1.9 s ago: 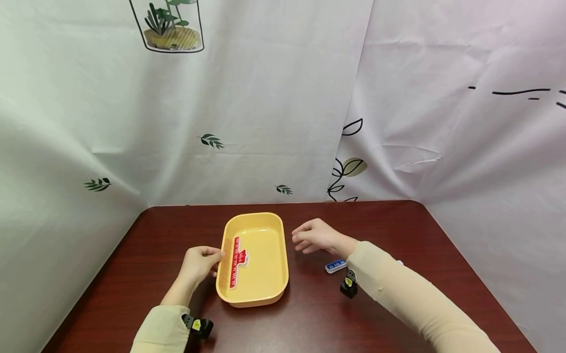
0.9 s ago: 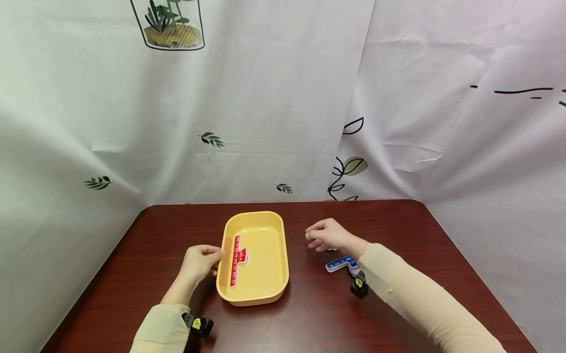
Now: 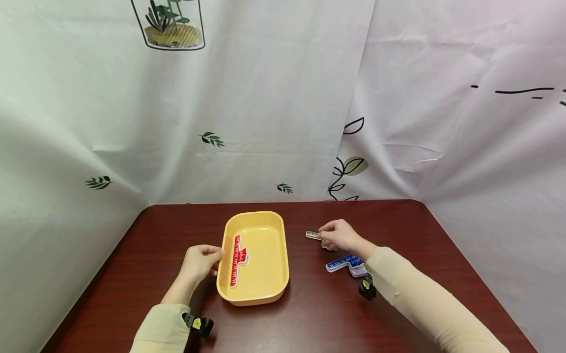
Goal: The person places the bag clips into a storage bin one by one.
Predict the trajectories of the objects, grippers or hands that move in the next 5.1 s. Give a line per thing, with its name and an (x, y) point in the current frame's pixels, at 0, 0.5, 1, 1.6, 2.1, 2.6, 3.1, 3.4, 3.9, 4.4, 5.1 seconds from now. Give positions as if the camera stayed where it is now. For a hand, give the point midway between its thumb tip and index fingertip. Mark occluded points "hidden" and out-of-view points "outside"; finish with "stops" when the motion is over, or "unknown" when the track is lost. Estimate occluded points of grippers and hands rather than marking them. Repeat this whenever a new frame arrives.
right hand: (315, 236) (323, 236) (328, 238) (324, 247) (326, 247) (325, 246) (325, 247) (324, 250) (323, 252) stops

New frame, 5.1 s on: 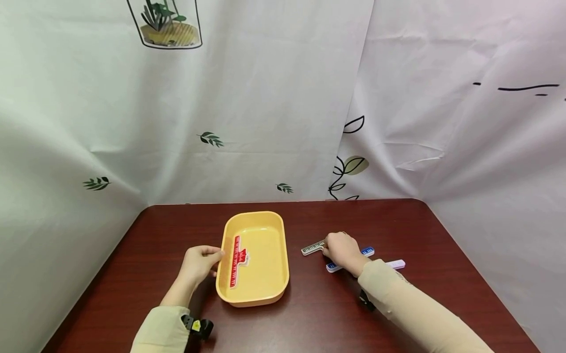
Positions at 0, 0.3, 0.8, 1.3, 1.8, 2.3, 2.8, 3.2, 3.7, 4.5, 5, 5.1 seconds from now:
right hand: (322, 255) (324, 256) (324, 258) (325, 259) (326, 259) (324, 257) (326, 246) (332, 253) (330, 251) (327, 248) (326, 243) (326, 243)

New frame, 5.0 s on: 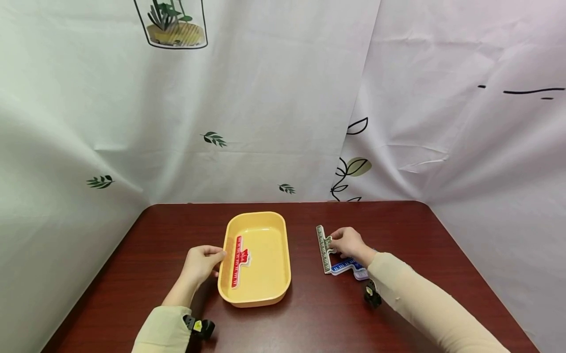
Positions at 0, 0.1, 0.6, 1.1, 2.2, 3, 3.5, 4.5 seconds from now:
gray-green bag clip: (325, 248) (326, 248) (326, 249) (326, 247) (319, 244) (319, 241) (317, 241) (313, 242)
right hand: (328, 244) (328, 244) (329, 244) (329, 243) (325, 240) (325, 238) (322, 237) (318, 238)

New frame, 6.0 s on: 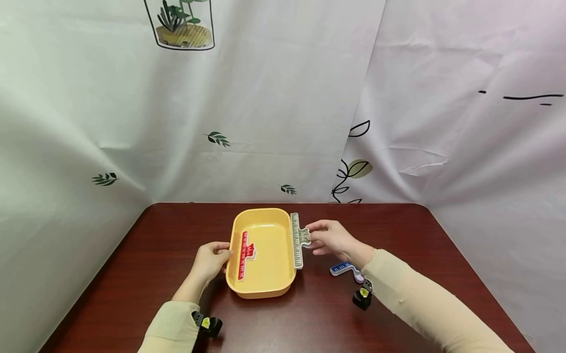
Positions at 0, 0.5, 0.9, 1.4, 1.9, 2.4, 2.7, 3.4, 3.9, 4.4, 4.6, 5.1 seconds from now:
gray-green bag clip: (299, 240) (293, 243) (289, 244) (286, 245) (282, 244) (278, 243) (276, 244) (272, 247) (270, 248) stops
right hand: (303, 236) (296, 238) (292, 239) (288, 239) (284, 237) (280, 237) (278, 238) (273, 240) (269, 242) (266, 244) stops

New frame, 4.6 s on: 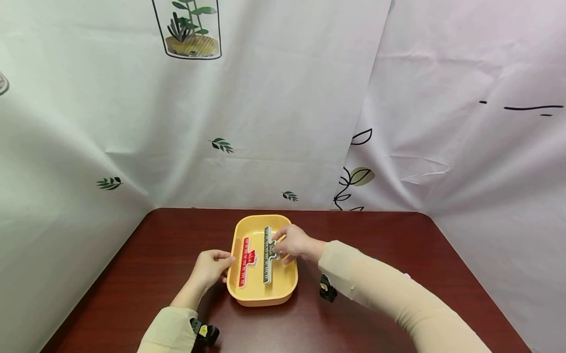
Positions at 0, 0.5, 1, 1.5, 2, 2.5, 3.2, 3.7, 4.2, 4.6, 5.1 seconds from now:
gray-green bag clip: (269, 254) (269, 256) (267, 257) (265, 259) (264, 260) (261, 264) (257, 269) stops
right hand: (268, 250) (268, 251) (266, 253) (264, 256) (262, 257) (261, 260) (257, 267) (257, 268) (254, 267) (256, 259) (260, 258)

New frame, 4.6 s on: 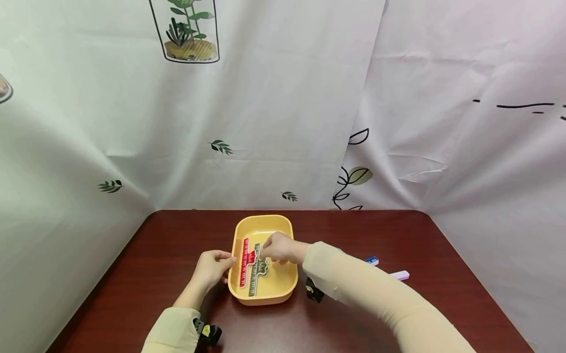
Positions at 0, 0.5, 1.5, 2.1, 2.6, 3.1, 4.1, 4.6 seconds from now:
right hand: (256, 258) (260, 258) (274, 256) (285, 255) (297, 254) (311, 253) (335, 259) (346, 265)

